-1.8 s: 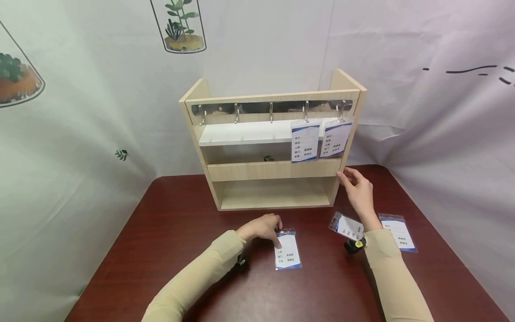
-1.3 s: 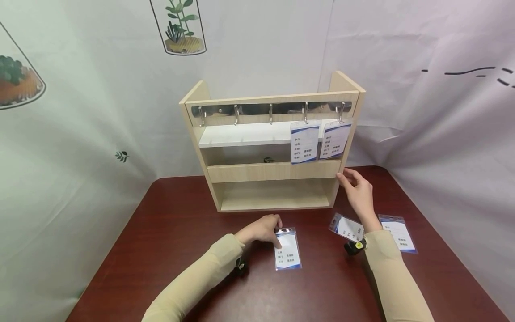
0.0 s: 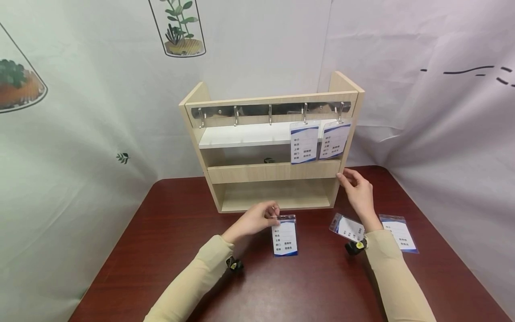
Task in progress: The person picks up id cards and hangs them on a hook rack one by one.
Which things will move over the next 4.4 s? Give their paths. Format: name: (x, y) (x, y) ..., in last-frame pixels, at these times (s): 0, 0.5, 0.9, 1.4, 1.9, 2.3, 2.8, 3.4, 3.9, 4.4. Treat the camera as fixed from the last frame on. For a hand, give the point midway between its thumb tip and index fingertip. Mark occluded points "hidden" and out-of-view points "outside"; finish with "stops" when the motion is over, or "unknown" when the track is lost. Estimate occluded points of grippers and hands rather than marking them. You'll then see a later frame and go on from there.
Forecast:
white and blue id card: (284, 236) (282, 231) (280, 225) (281, 210) (281, 193) (280, 179) (274, 163) (272, 150) (274, 145) (277, 147)
left hand: (275, 222) (274, 218) (273, 213) (276, 197) (274, 179) (272, 163) (263, 143) (259, 128) (260, 121) (261, 121)

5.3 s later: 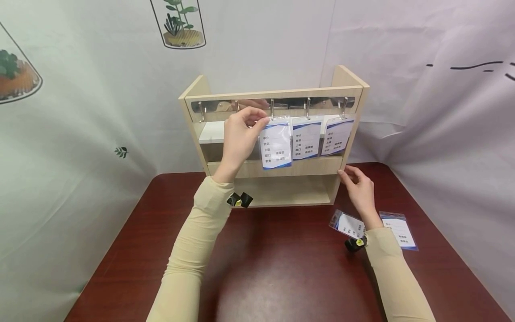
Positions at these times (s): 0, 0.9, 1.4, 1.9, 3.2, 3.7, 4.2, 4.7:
left hand: (263, 115) (264, 115) (264, 115) (263, 116) (262, 114) (259, 119) (246, 129) (210, 139)

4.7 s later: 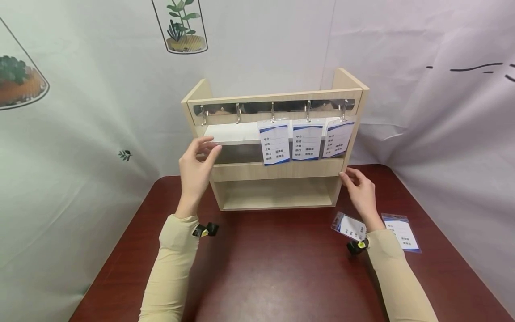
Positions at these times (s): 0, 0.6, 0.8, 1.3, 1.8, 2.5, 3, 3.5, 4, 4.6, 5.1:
left hand: (212, 141) (191, 152) (193, 157) (201, 166) (204, 168) stops
right hand: (342, 171) (342, 171) (342, 171) (342, 171) (342, 171) (342, 171) (342, 172) (342, 177) (354, 178) (356, 191) (355, 204)

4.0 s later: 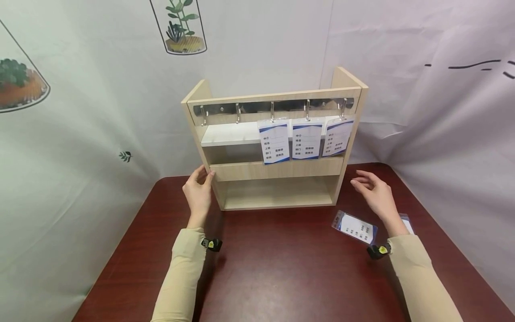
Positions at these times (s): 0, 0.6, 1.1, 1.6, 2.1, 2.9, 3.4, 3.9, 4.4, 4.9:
white and blue id card: (355, 227) (355, 227) (355, 227) (355, 227) (354, 227) (353, 229) (353, 229) (352, 228) (350, 227) (345, 226)
right hand: (354, 177) (357, 190) (356, 202) (358, 213) (359, 222) (359, 228) (358, 228) (358, 227) (355, 224) (349, 221)

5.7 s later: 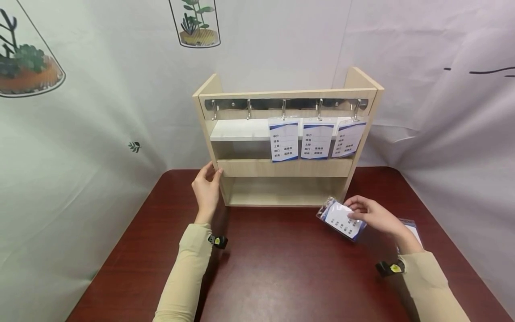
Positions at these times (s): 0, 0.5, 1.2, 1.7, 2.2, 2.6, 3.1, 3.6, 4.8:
white and blue id card: (341, 218) (334, 211) (322, 194) (308, 174) (300, 157) (288, 149) (265, 141) (254, 141) (249, 144)
right hand: (346, 213) (341, 206) (329, 190) (318, 173) (313, 158) (300, 149) (276, 144) (263, 142) (257, 145)

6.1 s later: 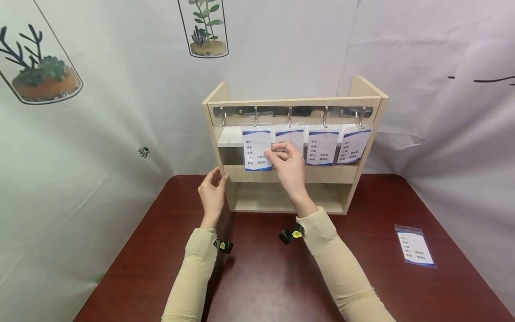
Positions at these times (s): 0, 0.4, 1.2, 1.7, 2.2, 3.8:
right hand: (264, 150) (265, 149) (272, 159) (292, 164) (323, 164) (398, 197)

